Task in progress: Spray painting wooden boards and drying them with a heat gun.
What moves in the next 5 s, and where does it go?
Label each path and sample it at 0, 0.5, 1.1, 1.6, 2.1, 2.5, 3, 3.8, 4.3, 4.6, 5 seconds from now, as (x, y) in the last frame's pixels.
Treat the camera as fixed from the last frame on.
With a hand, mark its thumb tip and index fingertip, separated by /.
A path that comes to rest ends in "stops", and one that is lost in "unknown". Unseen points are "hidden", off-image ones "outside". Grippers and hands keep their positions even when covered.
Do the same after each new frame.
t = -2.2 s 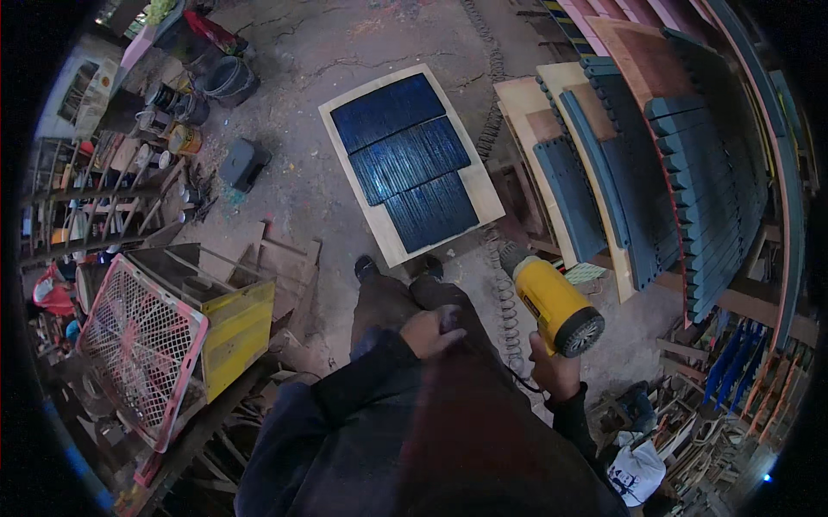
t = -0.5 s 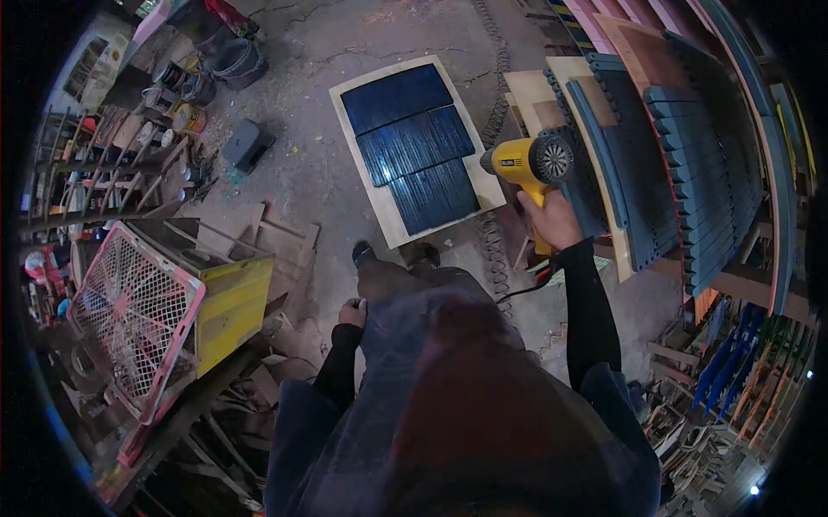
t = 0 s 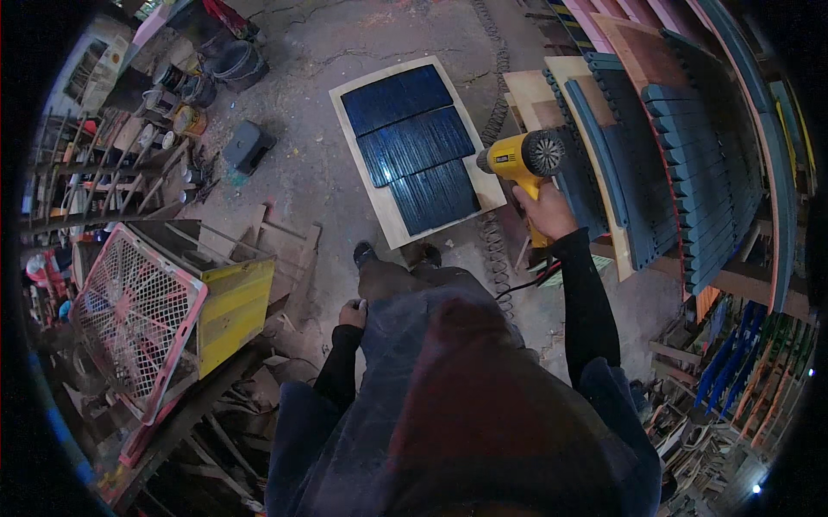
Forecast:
yellow heat gun: (520, 156) (519, 178) (493, 203) (471, 216) (474, 227) (515, 231) (541, 225) (528, 214) (531, 224) (526, 229) (499, 241)
right hand: (517, 190)/(532, 182) (520, 211)/(533, 195) (497, 236)/(506, 222) (474, 250)/(487, 244) (476, 259)/(489, 256) (510, 264)/(520, 266) (531, 257)/(538, 263) (522, 244)/(535, 240) (523, 256)/(533, 256) (517, 262)/(527, 263) (495, 277)/(506, 274)

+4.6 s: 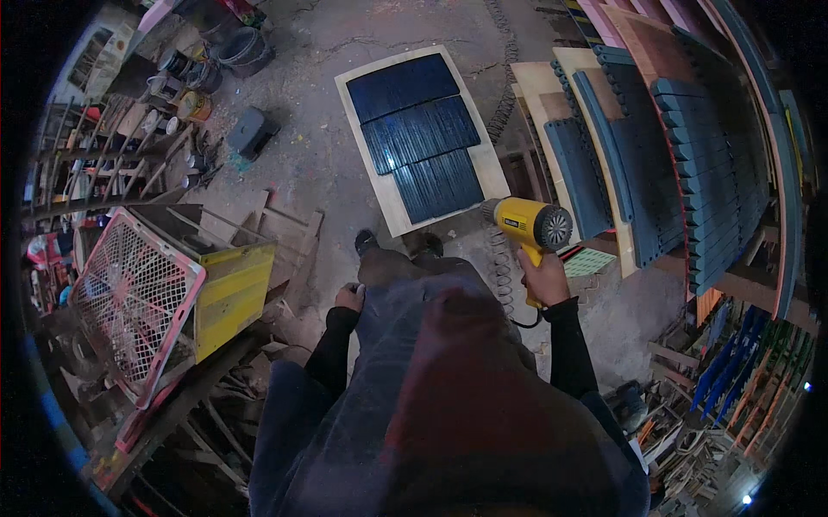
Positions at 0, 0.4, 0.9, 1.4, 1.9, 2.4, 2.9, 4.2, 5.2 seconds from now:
yellow heat gun: (529, 221) (502, 232) (485, 233) (526, 219) (529, 209) (529, 207) (520, 199) (399, 188) (399, 133)
left hand: (363, 286)/(358, 287) (363, 286)/(358, 288) (363, 286)/(359, 287) (364, 284)/(359, 287) (363, 285)/(358, 288) (352, 285)/(348, 288) (341, 252)/(336, 255) (319, 251)/(316, 248) (315, 247)/(311, 249)
right hand: (519, 254)/(529, 256) (496, 269)/(507, 266) (485, 268)/(498, 265) (516, 254)/(526, 259) (518, 242)/(529, 240) (515, 242)/(523, 241) (497, 230)/(509, 230) (414, 219)/(424, 197) (402, 164)/(419, 154)

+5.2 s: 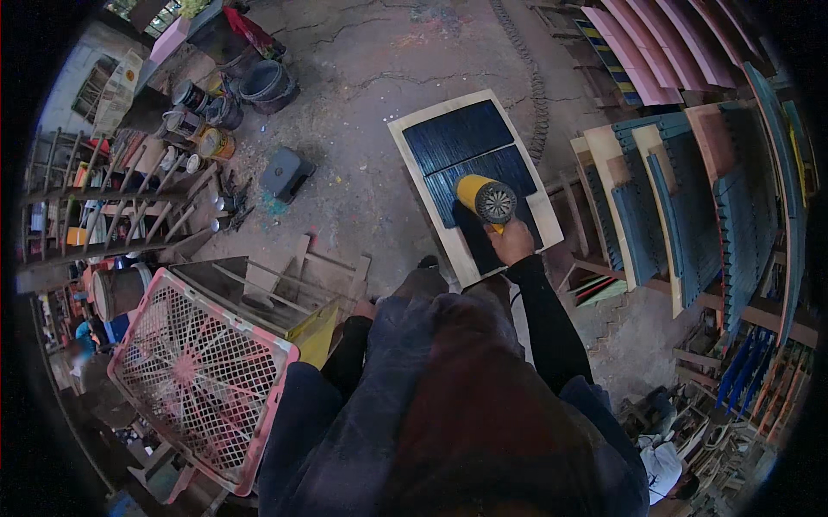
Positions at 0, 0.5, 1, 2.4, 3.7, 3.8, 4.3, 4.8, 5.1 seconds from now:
yellow heat gun: (483, 196) (492, 211) (506, 241) (565, 245) (584, 208) (587, 207) (586, 192) (575, 171) (569, 159)
left hand: (382, 300)/(375, 300) (382, 298)/(377, 296) (381, 296)/(374, 296) (384, 289)/(379, 287) (410, 293)/(403, 295) (408, 294)/(403, 298) (410, 293)/(406, 297) stops
right hand: (489, 229)/(502, 217) (495, 242)/(508, 234) (510, 272)/(524, 266) (552, 272)/(564, 269) (577, 235)/(587, 232) (581, 235)/(590, 231) (582, 220)/(591, 217) (573, 198)/(581, 192) (565, 187)/(573, 183)

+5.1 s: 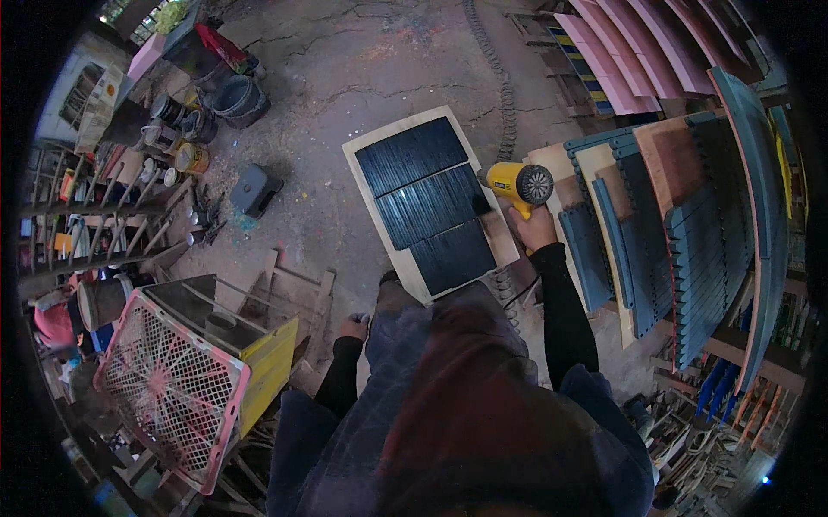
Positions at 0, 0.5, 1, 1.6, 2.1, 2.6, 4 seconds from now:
yellow heat gun: (516, 181) (508, 170) (515, 179) (534, 205) (526, 194) (524, 186) (445, 228)
right hand: (511, 210)/(521, 205) (506, 198)/(517, 192) (514, 207)/(525, 198) (531, 233)/(542, 222) (523, 223)/(535, 217) (518, 216)/(531, 209) (453, 254)/(464, 247)

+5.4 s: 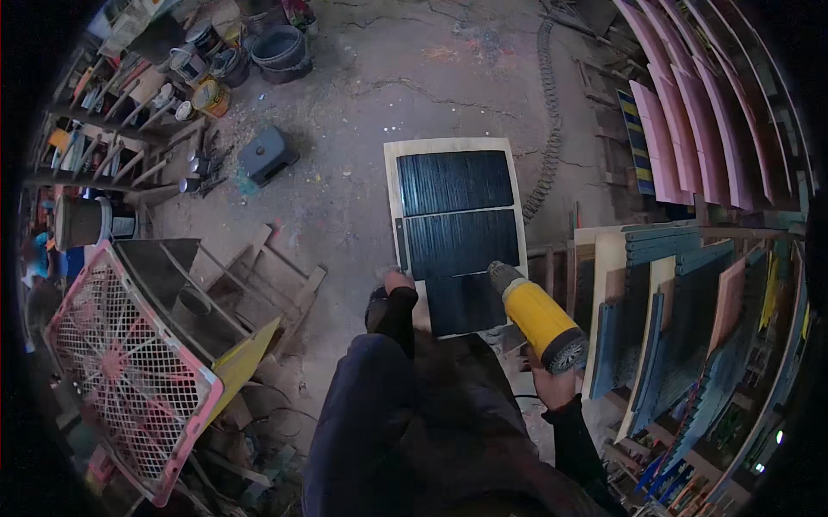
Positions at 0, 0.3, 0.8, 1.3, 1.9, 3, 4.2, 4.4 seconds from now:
yellow heat gun: (540, 318) (545, 309) (525, 303) (486, 288) (447, 289) (453, 275) (470, 299) (486, 288)
left hand: (408, 273)/(400, 272) (407, 275)/(400, 271) (415, 279)/(406, 271) (420, 286)/(411, 273) (420, 282)/(416, 276) (420, 290)/(413, 276) stops
right hand: (529, 357)/(541, 340) (534, 347)/(545, 329) (519, 342)/(530, 323) (487, 330)/(494, 316) (458, 328)/(465, 304) (467, 315)/(475, 284) (476, 342)/(487, 319) (487, 331)/(497, 313)

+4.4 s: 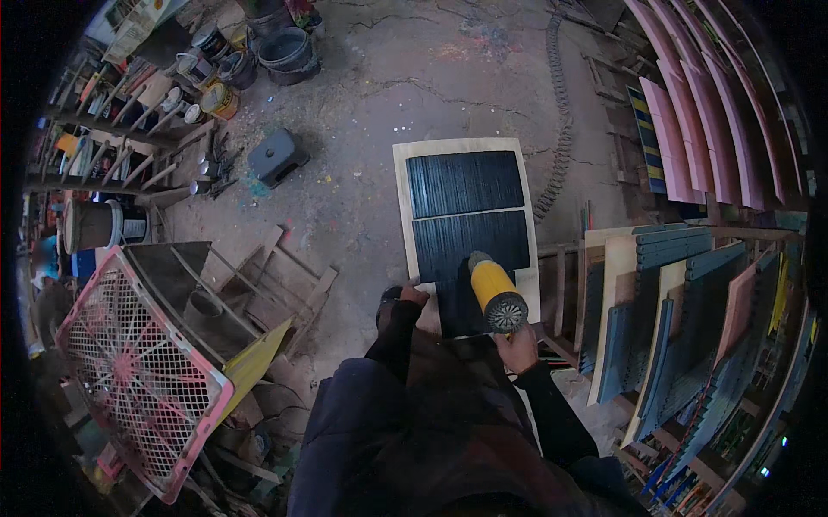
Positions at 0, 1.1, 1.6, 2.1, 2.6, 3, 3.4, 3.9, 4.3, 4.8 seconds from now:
yellow heat gun: (495, 291) (561, 278) (553, 294) (503, 328) (500, 344) (506, 341) (508, 339) (511, 337) (539, 349) (548, 379)
left hand: (426, 293)/(418, 279) (419, 293)/(409, 277) (415, 291)/(404, 273) (411, 292)/(402, 282) (406, 287)/(392, 278) (394, 316)/(388, 306) (379, 316)/(376, 307) (371, 314)/(369, 305) (376, 312)/(374, 305) (380, 302)/(381, 295)
right hand: (496, 334)/(507, 316) (548, 310)/(554, 306) (541, 327)/(549, 320) (506, 362)/(507, 349) (500, 379)/(503, 369) (494, 377)/(504, 375) (498, 371)/(507, 366) (500, 369)/(509, 364) (523, 373)/(531, 367) (532, 396)/(533, 394)

